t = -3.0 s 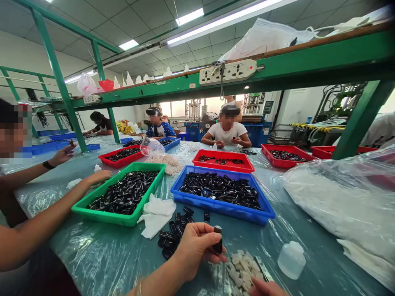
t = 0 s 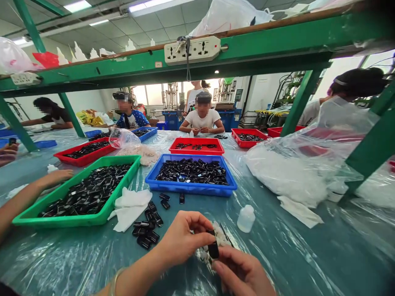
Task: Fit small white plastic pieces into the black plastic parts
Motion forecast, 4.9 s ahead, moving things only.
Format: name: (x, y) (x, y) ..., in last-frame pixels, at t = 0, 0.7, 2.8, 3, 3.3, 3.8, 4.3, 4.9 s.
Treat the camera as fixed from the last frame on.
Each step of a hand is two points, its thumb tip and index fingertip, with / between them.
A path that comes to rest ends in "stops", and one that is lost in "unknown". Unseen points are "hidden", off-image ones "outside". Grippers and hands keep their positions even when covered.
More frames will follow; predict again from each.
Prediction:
black plastic part: (213, 247) (216, 246) (207, 236) (207, 236) (208, 237) (213, 244) (214, 244) (218, 253)
small translucent squeeze bottle: (246, 219) (246, 219) (246, 219) (246, 219) (246, 219) (247, 216) (241, 225) (235, 236)
left hand: (215, 238)/(212, 232) (211, 228)/(220, 251) (206, 222)/(214, 239) (207, 223)/(214, 240) (213, 236)/(218, 239) (220, 250)/(224, 250) (220, 254)/(223, 257) (221, 267)/(223, 273)
right hand: (214, 259)/(210, 262) (214, 256)/(218, 278) (230, 250)/(240, 278) (247, 226)/(258, 215) (240, 216)/(258, 200) (237, 217)/(239, 208) (235, 226)/(233, 211) (243, 237)/(229, 223)

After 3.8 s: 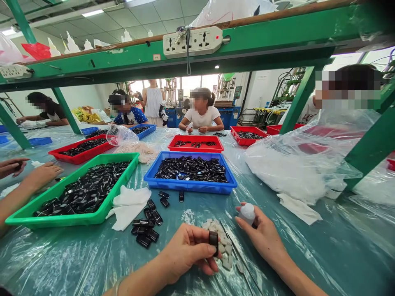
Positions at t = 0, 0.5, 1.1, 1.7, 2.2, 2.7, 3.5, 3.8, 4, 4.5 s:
black plastic part: (214, 243) (214, 243) (218, 252) (219, 252) (220, 254) stops
small translucent squeeze bottle: (247, 214) (241, 223) (236, 234) (235, 236) (233, 240) (233, 241) (233, 244) stops
left hand: (221, 249)/(225, 248) (221, 253)/(224, 256) (222, 266)/(224, 272) (225, 264)/(221, 274) (223, 264)/(220, 275) stops
right hand: (237, 215)/(239, 205) (235, 224)/(233, 209) (243, 235)/(229, 221) (250, 232)/(229, 224) (252, 233)/(228, 227) (249, 235)/(228, 229) (249, 236)/(229, 232) (250, 236)/(229, 233) (249, 236)/(229, 234) (248, 244)/(229, 235)

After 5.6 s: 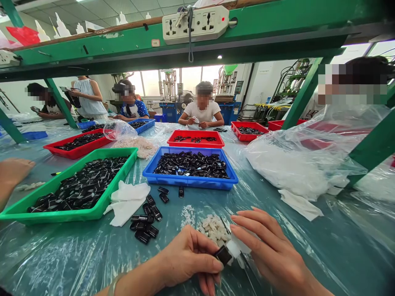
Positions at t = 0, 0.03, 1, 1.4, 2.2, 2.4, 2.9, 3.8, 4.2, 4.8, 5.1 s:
black plastic part: (223, 256) (224, 256) (223, 254) (226, 256) (224, 254) (226, 255) (226, 257) (227, 258) (222, 249) (215, 235) (221, 247)
small translucent squeeze bottle: (239, 245) (239, 245) (239, 246) (237, 242) (240, 246) (238, 243) (239, 244) (239, 244) (240, 237) (243, 225) (239, 230)
left hand: (227, 266)/(221, 276) (227, 266)/(221, 276) (227, 264)/(222, 274) (229, 267)/(224, 277) (226, 265)/(222, 276) (228, 268)/(224, 278) (229, 269)/(225, 277) (233, 269)/(224, 280) (230, 265)/(228, 267) (227, 251)/(225, 247) (231, 267)/(230, 265)
right hand: (251, 234)/(232, 232) (251, 234)/(233, 231) (249, 238)/(232, 231) (250, 232)/(232, 228) (250, 239)/(232, 230) (250, 236)/(232, 229) (251, 234)/(233, 231) (251, 235)/(232, 231) (253, 229)/(235, 223) (249, 224)/(234, 210) (250, 224)/(232, 216)

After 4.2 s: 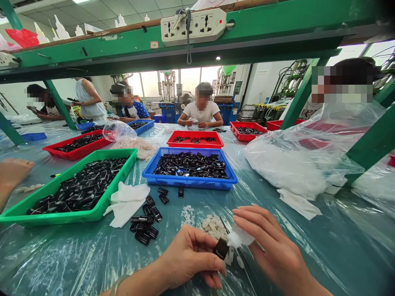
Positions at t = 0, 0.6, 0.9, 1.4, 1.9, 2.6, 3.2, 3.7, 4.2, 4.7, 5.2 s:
black plastic part: (221, 249) (214, 235) (220, 246) (223, 254) (224, 256) (216, 241) (213, 245) (212, 244) (211, 238) stops
small translucent squeeze bottle: (239, 237) (242, 225) (238, 229) (235, 238) (236, 242) (246, 218) stops
left hand: (229, 264)/(227, 266) (226, 250)/(225, 247) (230, 266)/(229, 265) (230, 273)/(230, 273) (229, 274)/(227, 276) (229, 258)/(227, 254) (224, 259)/(224, 249) (224, 258)/(223, 249) (221, 249)/(218, 245) (225, 248)/(221, 246) (226, 253)/(226, 249)
right hand: (251, 229)/(234, 223) (248, 224)/(233, 210) (249, 224)/(231, 216) (251, 232)/(230, 226) (250, 238)/(231, 229) (240, 220)/(238, 205) (238, 215)/(240, 207) (244, 210)/(251, 192) (237, 248)/(243, 259) unknown

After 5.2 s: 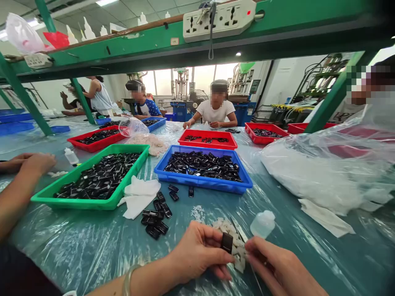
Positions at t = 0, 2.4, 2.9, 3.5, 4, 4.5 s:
black plastic part: (226, 243) (233, 260) (231, 261) (231, 260) (211, 217) (201, 203)
small white plastic piece: hidden hidden (233, 254) (220, 228) (212, 211) (201, 197)
left hand: (241, 260)/(240, 256) (242, 275)/(247, 272) (239, 273)/(242, 279) (238, 274)/(240, 280) (224, 228)/(222, 227) (210, 206)/(210, 212)

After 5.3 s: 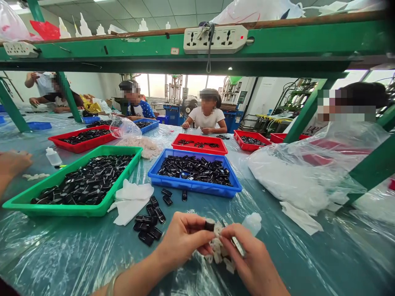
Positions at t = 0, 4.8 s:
black plastic part: (209, 227) (220, 248)
small white plastic piece: (210, 221) (220, 239)
left hand: (218, 234)/(219, 235) (226, 258)/(225, 270)
right hand: (223, 234)/(221, 243) (219, 265)/(218, 236)

